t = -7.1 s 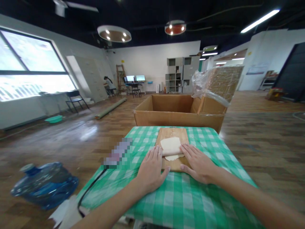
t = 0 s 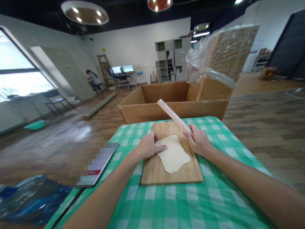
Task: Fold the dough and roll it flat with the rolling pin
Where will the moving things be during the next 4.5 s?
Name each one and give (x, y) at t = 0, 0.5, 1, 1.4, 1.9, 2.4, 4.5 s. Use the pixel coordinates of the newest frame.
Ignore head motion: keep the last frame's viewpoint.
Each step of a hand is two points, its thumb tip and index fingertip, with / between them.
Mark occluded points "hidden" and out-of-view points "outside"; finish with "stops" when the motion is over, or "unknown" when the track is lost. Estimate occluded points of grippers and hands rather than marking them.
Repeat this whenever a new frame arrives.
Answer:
wooden rolling pin: (176, 118) (178, 118) (177, 118) (177, 119) (177, 119) (168, 146) (167, 145)
flat sheet of white dough: (173, 154) (174, 154) (163, 152) (165, 158) (170, 160) stops
left hand: (167, 147)/(158, 141) (165, 146)/(159, 148) (155, 154)/(148, 162) (162, 146)/(158, 143) (169, 150)/(159, 147) (150, 131)/(151, 132) (164, 139)/(161, 135)
right hand: (185, 133)/(187, 132) (185, 133)/(187, 129) (185, 133)/(186, 130) (185, 133)/(187, 131) (184, 134)/(187, 131) (180, 153)/(182, 148) (172, 141)/(169, 137)

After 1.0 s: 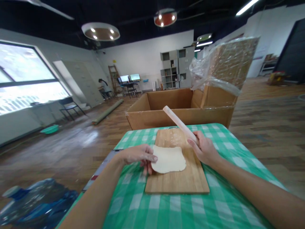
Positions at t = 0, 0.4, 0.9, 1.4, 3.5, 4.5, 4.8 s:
wooden rolling pin: (182, 125) (181, 126) (182, 126) (172, 154) (172, 152) (172, 148) (172, 157)
flat sheet of white dough: (168, 159) (170, 166) (175, 168) (176, 169) (176, 167) (177, 165) (175, 168)
left hand: (160, 161)/(153, 169) (167, 154)/(163, 150) (174, 158)/(164, 154) (155, 138)/(157, 139) (168, 146)/(166, 142) (168, 143)/(167, 139) (168, 152)/(165, 146)
right hand: (190, 140)/(191, 137) (190, 141)/(191, 138) (189, 141)/(191, 139) (185, 161)/(187, 156) (177, 148)/(174, 144) (177, 146)/(174, 141) (175, 157)/(179, 143)

